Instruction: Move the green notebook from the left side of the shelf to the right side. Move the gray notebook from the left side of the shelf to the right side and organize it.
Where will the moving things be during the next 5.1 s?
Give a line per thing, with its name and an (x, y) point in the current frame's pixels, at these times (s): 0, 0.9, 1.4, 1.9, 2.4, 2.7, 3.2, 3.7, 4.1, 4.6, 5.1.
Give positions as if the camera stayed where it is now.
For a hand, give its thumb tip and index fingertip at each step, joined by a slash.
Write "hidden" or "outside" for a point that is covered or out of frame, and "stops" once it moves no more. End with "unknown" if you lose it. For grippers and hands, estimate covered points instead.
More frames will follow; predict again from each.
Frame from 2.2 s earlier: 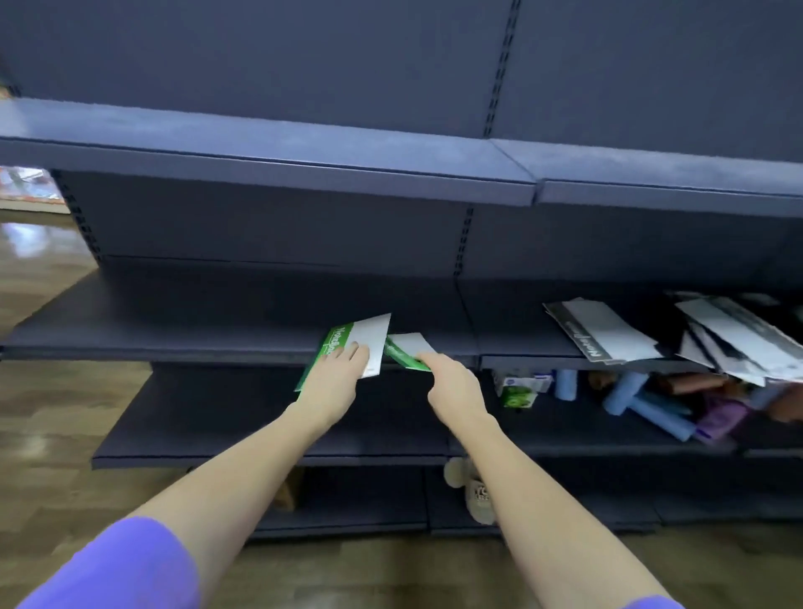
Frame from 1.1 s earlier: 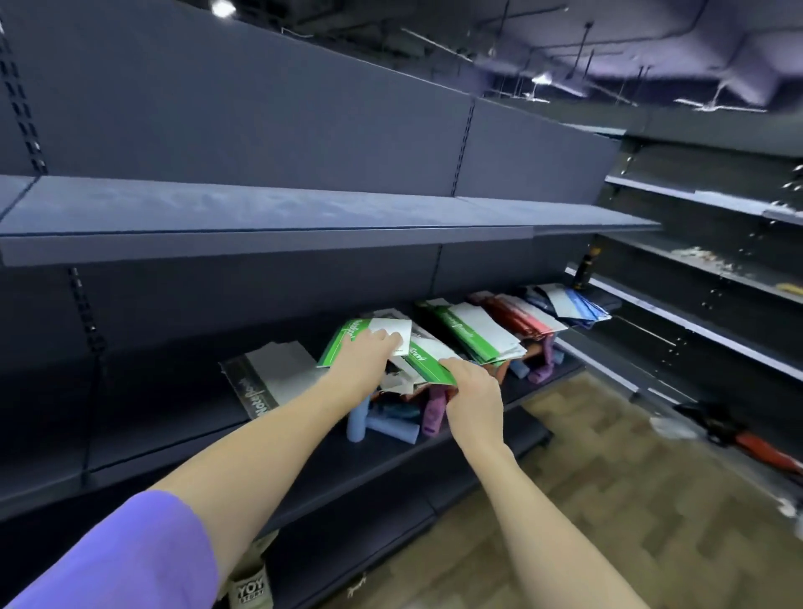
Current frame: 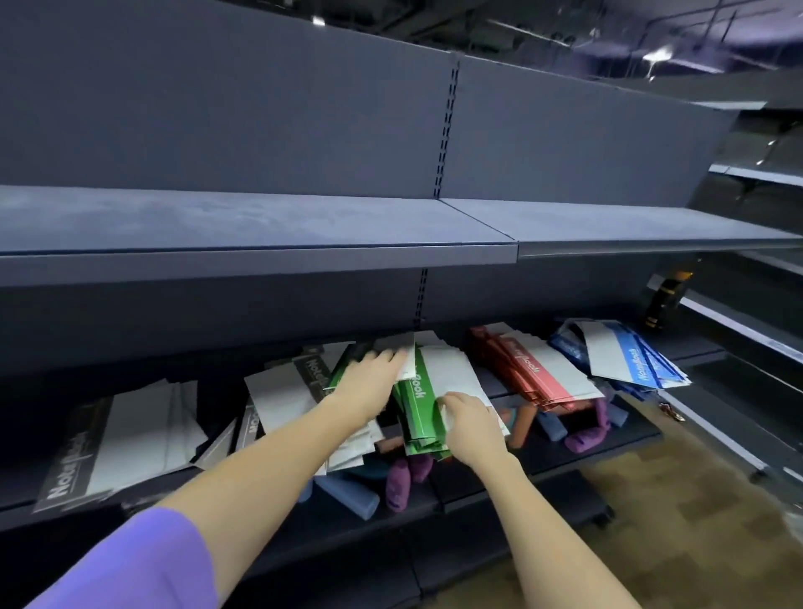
green and white notebook: (376, 362) (444, 393) stops
thin stack of gray notebooks: (123, 442) (123, 442) (123, 442) (130, 437) (128, 439) (118, 439) (113, 441) (113, 444) (118, 444) (114, 444) (106, 447)
left hand: (370, 385)/(404, 343) (460, 429)/(446, 378) (220, 434)/(210, 401) (110, 486)/(90, 445) (96, 495)/(98, 449) (95, 499)/(94, 447) (91, 478)/(78, 433) (73, 468)/(70, 435) (82, 468)/(76, 433) (97, 480)/(92, 434) (97, 507)/(100, 437)
right hand: (455, 425)/(438, 404) (488, 406)/(473, 378) (305, 408)/(291, 390) (160, 460)/(169, 435) (132, 475)/(155, 442) (121, 483)/(146, 454) (122, 464)/(147, 427) (136, 451)/(155, 425) (147, 453)/(164, 420) stops

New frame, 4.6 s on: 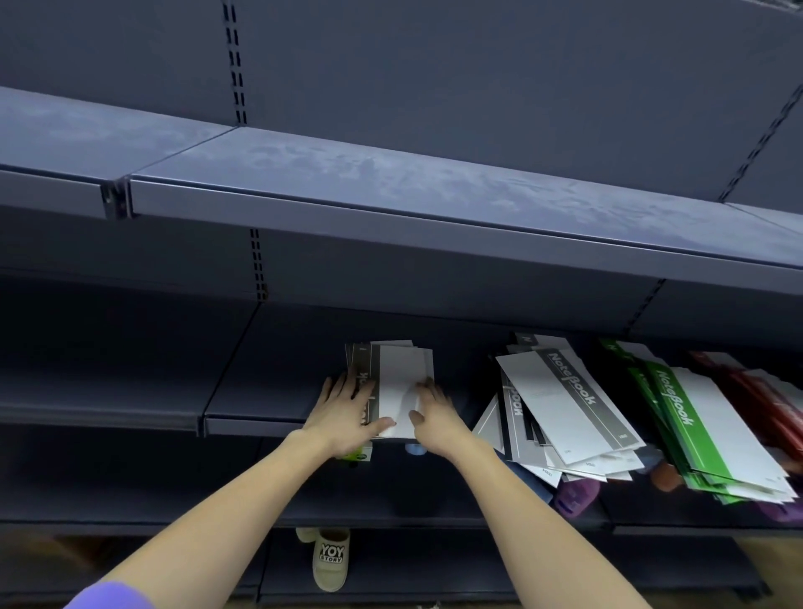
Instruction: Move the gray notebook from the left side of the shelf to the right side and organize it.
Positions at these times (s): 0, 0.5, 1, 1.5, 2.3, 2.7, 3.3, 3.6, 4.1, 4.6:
left hand: (392, 419)/(374, 374) (397, 443)/(383, 380) (385, 408)/(372, 362) (398, 429)/(384, 369) (392, 438)/(391, 383) (388, 438)/(382, 381) (371, 435)/(374, 386) (414, 429)/(408, 374) (550, 484)/(526, 393) (613, 474)/(553, 400)
right hand: (417, 409)/(420, 379) (427, 410)/(428, 378) (428, 406)/(424, 370) (419, 408)/(423, 373) (401, 449)/(407, 385) (406, 443)/(412, 389) (409, 440)/(414, 391) (433, 424)/(445, 374) (573, 429)/(594, 391) (588, 432)/(607, 400)

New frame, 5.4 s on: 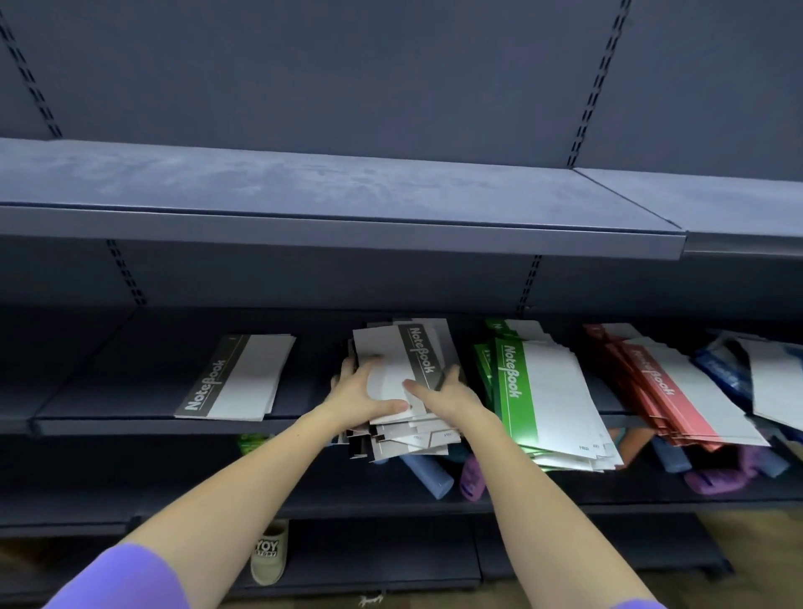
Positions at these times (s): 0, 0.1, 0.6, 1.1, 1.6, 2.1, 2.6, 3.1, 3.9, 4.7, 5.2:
thick stack of gray notebooks: (404, 380) (402, 381) (375, 384) (363, 385) (367, 385) (369, 386) (373, 385) (376, 378) (382, 367) stops
left hand: (407, 406)/(383, 357) (404, 406)/(380, 357) (370, 411)/(348, 355) (356, 413)/(335, 358) (355, 470)/(342, 366) (355, 480)/(346, 374) (356, 470)/(351, 373) (380, 446)/(362, 366) (344, 418)/(366, 361) (386, 440)/(355, 361) (364, 439)/(355, 357)
right hand: (406, 381)/(449, 364) (403, 380)/(447, 361) (370, 385)/(419, 367) (358, 391)/(405, 373) (357, 396)/(405, 371) (361, 397)/(408, 375) (344, 445)/(407, 383) (378, 451)/(416, 385) (392, 426)/(388, 365) (392, 426)/(406, 366) (381, 451)/(404, 364)

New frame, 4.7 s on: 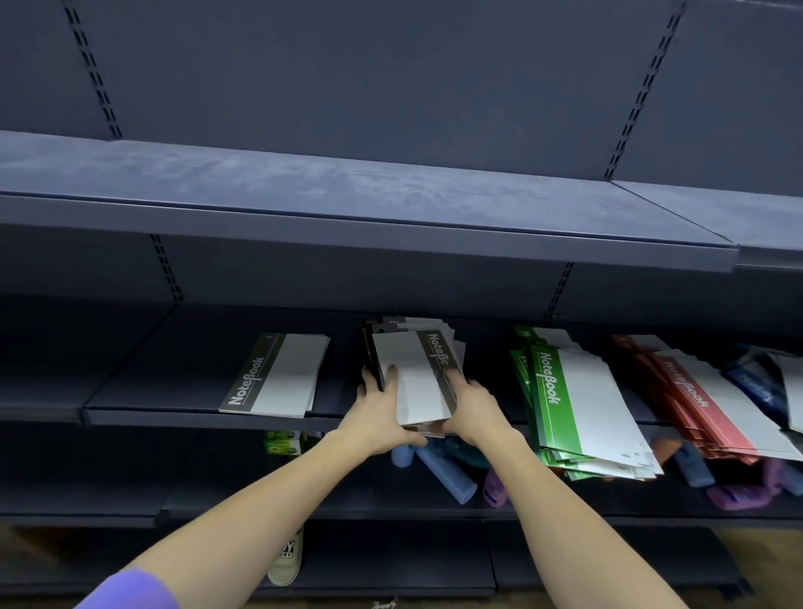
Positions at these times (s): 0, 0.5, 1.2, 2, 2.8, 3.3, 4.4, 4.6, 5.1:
thick stack of gray notebooks: (415, 374) (418, 372) (418, 372) (419, 370) (418, 370) (417, 371) (417, 388) (428, 389) (424, 388)
left hand: (428, 441)/(396, 362) (407, 439)/(394, 359) (388, 443)/(394, 361) (412, 439)/(384, 359) (401, 368)/(386, 325) (414, 356)/(406, 317) (405, 360)/(369, 334) (418, 367)/(388, 334) (413, 365)/(390, 332)
right hand: (432, 428)/(444, 369) (421, 451)/(443, 367) (427, 446)/(439, 364) (424, 434)/(464, 375) (430, 358)/(458, 337) (421, 361)/(446, 328) (429, 369)/(451, 347) (443, 374)/(463, 351) (434, 374)/(454, 351)

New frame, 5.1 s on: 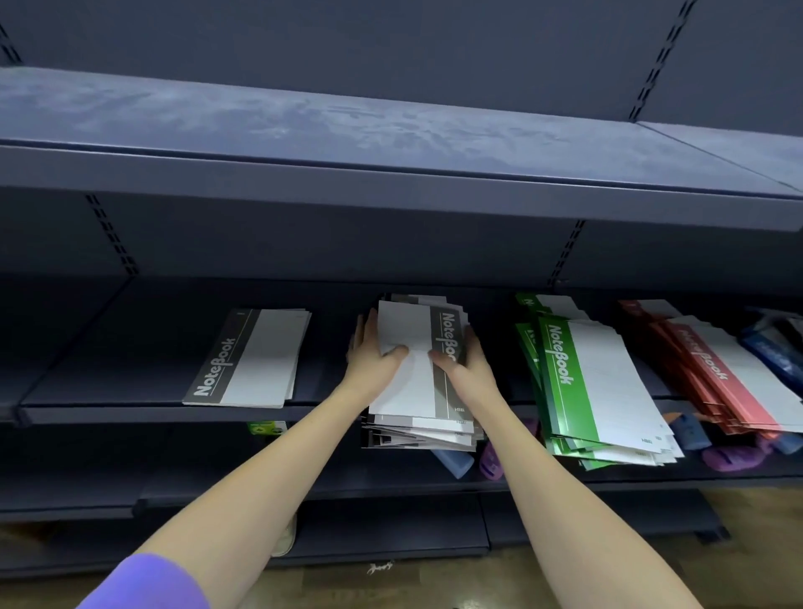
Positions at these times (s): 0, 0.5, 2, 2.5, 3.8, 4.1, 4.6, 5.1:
thick stack of gray notebooks: (420, 368) (422, 368) (418, 362) (414, 344) (420, 321) (421, 321) (422, 308) (420, 307)
left hand: (407, 344)/(379, 305) (406, 345)/(390, 304) (410, 443)/(419, 357) (414, 426)/(416, 339) (414, 386)/(422, 335) (404, 391)/(415, 343) (398, 359)/(423, 316) (402, 340)/(379, 304)
right hand: (431, 353)/(452, 326) (431, 350)/(448, 315) (430, 353)/(444, 331) (414, 430)/(432, 334) (429, 385)/(443, 334) (432, 388)/(446, 342) (441, 359)/(440, 318) (427, 339)/(460, 313)

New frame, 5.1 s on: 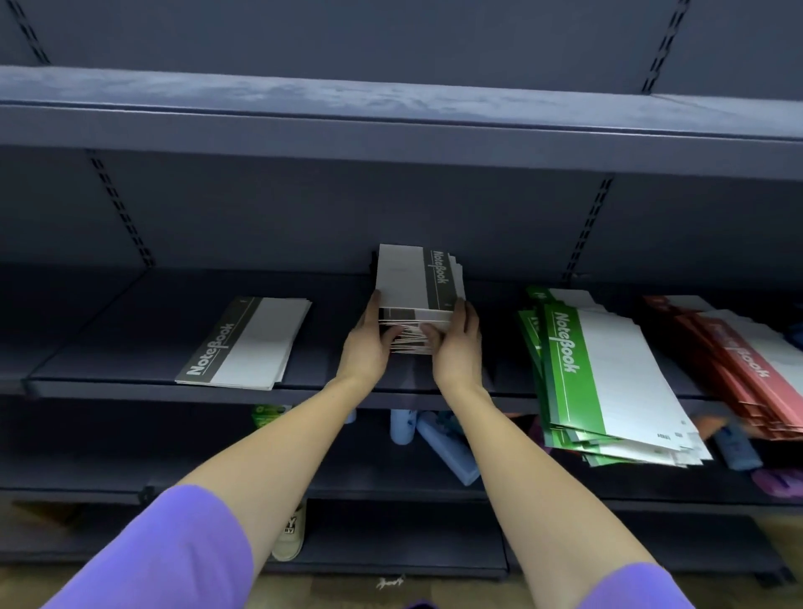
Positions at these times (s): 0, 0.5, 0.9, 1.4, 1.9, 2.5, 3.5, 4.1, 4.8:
left hand: (398, 327)/(376, 290) (399, 349)/(406, 305) (399, 342)/(397, 325) (411, 345)/(411, 340) (391, 288)/(409, 310) (413, 286)/(419, 317) (404, 303)/(391, 274) (404, 296)/(386, 273) (406, 285)/(392, 268)
right hand: (424, 326)/(462, 302) (439, 346)/(439, 308) (441, 346)/(453, 330) (431, 340)/(430, 333) (462, 290)/(443, 316) (463, 285)/(438, 311) (437, 306)/(439, 288) (440, 305)/(439, 282) (430, 276)/(439, 274)

